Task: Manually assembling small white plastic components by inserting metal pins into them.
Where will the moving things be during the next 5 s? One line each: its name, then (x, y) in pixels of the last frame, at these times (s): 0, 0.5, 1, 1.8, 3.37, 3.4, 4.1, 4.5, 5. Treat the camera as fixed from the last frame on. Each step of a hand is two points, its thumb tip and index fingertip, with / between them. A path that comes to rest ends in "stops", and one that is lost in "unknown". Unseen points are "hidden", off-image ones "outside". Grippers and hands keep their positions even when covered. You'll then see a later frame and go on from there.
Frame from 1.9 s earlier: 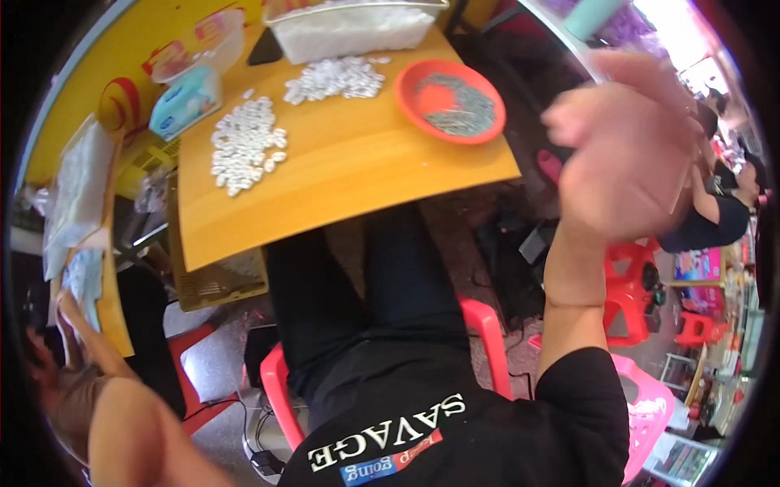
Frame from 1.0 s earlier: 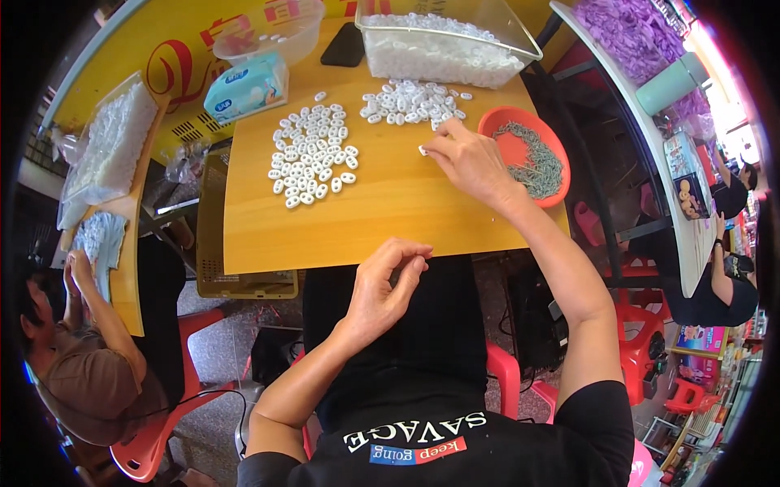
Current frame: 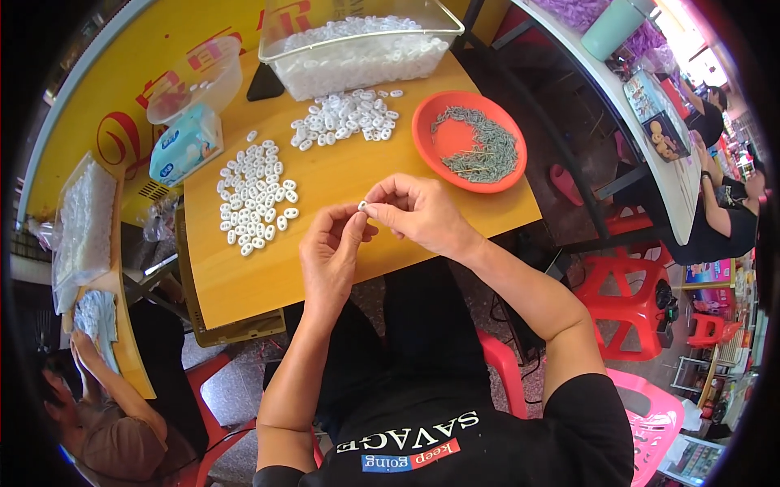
small white plastic insert: (362, 206) (379, 204) (381, 209) (379, 202) (374, 203) (373, 203) (364, 201) (358, 199) (346, 198)
white oval plastic shell: hidden hidden hidden hidden hidden hidden (345, 131) (354, 151) (368, 182)
left hand: (360, 215)/(360, 207) (377, 209)/(379, 207) (377, 213)/(378, 212) (373, 205)/(377, 205) (373, 204)/(376, 209) (373, 203)/(375, 209) (360, 203)/(364, 204) (351, 204)/(356, 199) (339, 199)/(347, 197)
right hand: (372, 208)/(371, 206) (444, 134)/(444, 129) (437, 135)/(440, 137) (391, 185)/(386, 188) (383, 201)/(390, 202) (382, 199)/(389, 201) (352, 134)/(350, 124) (367, 189)/(367, 188) (372, 187)/(363, 175)

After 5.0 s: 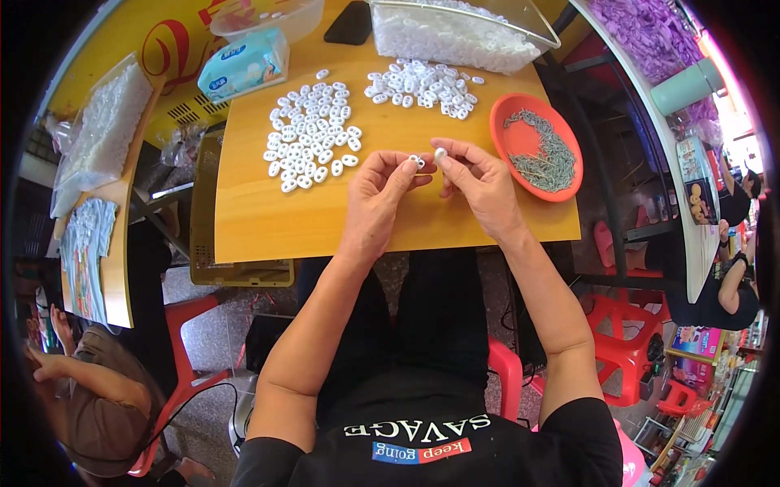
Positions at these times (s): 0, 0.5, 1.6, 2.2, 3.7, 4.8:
white oval plastic shell: (440, 153) (441, 160) (439, 160) (432, 158) (425, 168) hidden
left hand: (410, 160)/(416, 161) (421, 169)/(424, 171) (424, 170)/(424, 173) (421, 166)/(422, 172) (424, 176)/(437, 172) (204, 165)/(193, 142)
right hand: (444, 159)/(435, 145) (450, 164)/(439, 149) (449, 161)/(437, 151) (437, 167)/(434, 154) (441, 176)/(440, 131) (451, 107)/(442, 100)

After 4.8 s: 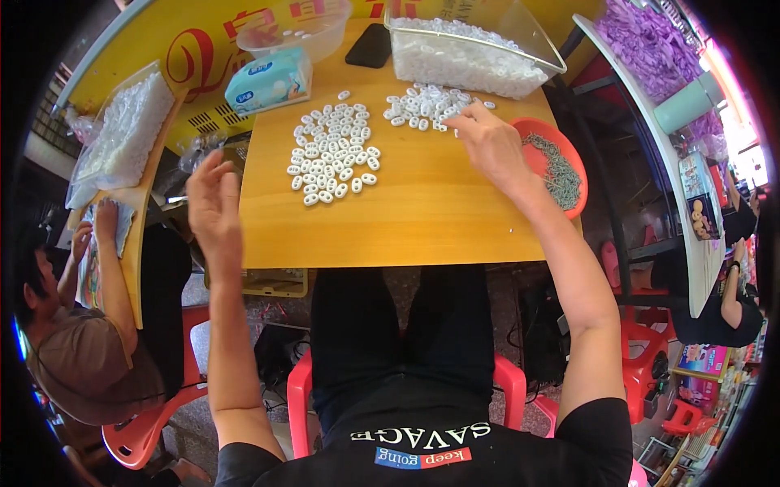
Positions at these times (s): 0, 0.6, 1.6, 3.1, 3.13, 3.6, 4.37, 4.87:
small white plastic insert: hidden (456, 125) (435, 188) hidden hidden (438, 198) stops
left hand: (229, 176)/(219, 153) (422, 173)/(426, 162) (435, 192)/(432, 191) unknown
right hand: (462, 131)/(453, 125) (464, 137)/(457, 134) (449, 191)/(443, 186) (537, 152)/(534, 147) (535, 152)/(532, 148) (525, 151)/(526, 148) (529, 163)/(531, 160) (539, 164)/(541, 159)

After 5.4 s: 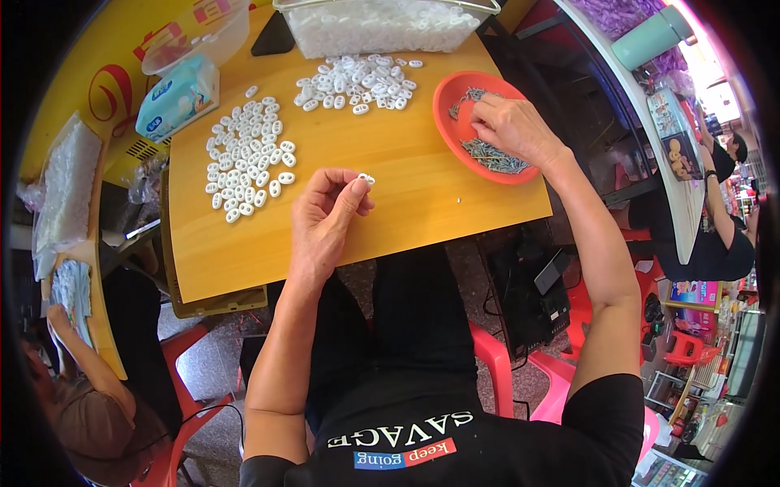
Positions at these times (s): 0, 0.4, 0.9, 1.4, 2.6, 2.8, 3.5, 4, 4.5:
right hand: (482, 123)/(485, 120) (491, 108)/(495, 104) (488, 131)/(492, 126) (491, 112)/(493, 108) (497, 105)/(489, 98) (448, 121)/(439, 115) (381, 167)/(379, 170) (375, 174)/(378, 174) (385, 166)/(382, 165)

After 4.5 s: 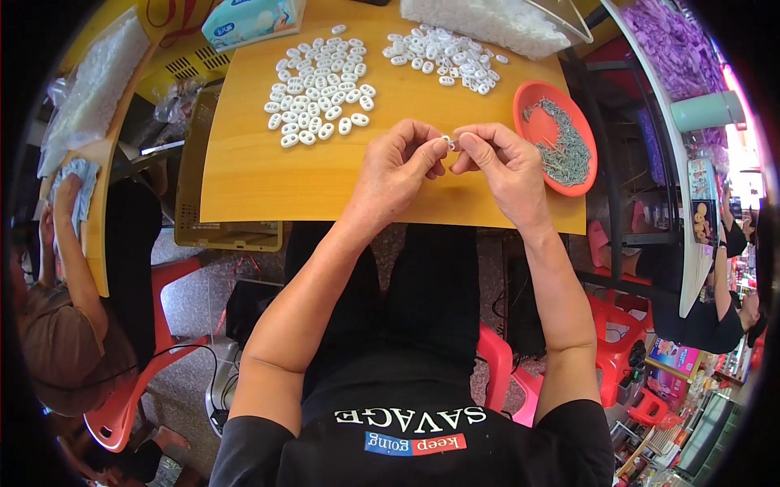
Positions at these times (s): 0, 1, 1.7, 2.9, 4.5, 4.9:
small white plastic insert: (448, 142) (440, 144) (440, 140) (442, 136) (434, 131) (430, 126)
white oval plastic shell: hidden hidden hidden (444, 104) (442, 127) (433, 121)
left hand: (444, 140)/(440, 147) (439, 144)/(434, 151) (438, 141)/(434, 149) (438, 136)/(436, 141) (433, 132)/(432, 138) (428, 129)/(428, 137)
right hand: (466, 138)/(461, 137) (453, 145)/(455, 151) (449, 141)/(450, 146) (450, 108)/(451, 100) (451, 132)/(448, 123) (443, 129)/(440, 120)

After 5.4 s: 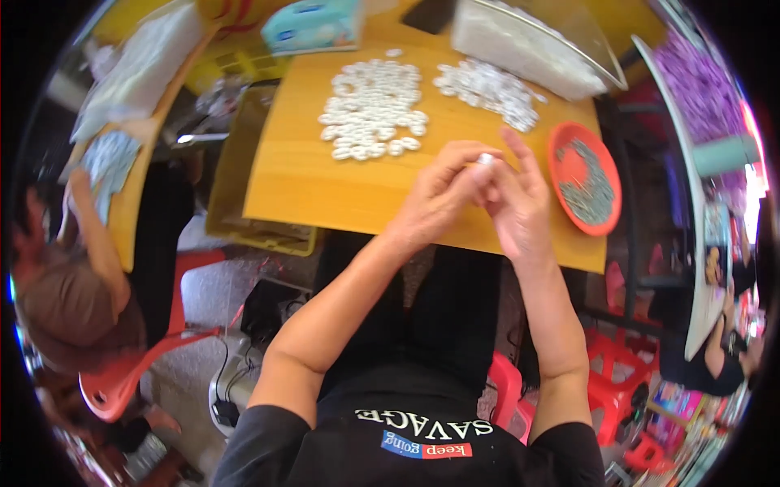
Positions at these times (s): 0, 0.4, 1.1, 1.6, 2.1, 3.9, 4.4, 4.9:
small white plastic insert: (485, 159) (489, 155) (238, 112) hidden hidden hidden hidden hidden
white oval plastic shell: (486, 158) (488, 154) (238, 112) hidden hidden hidden hidden hidden
small white plastic insert: hidden hidden hidden (491, 109) (483, 127) hidden hidden (471, 164)
left hand: (484, 165)/(498, 156) (485, 159)/(500, 157) (241, 113)/(235, 99) (469, 158)/(474, 141) (462, 155)/(471, 147) unknown
right hand: (501, 164)/(502, 131) (494, 163)/(500, 124) (506, 152)/(498, 142) (500, 114)/(498, 108) (490, 129)/(492, 124) (592, 164)/(588, 157) (581, 160)/(582, 159) (586, 169)/(586, 162)

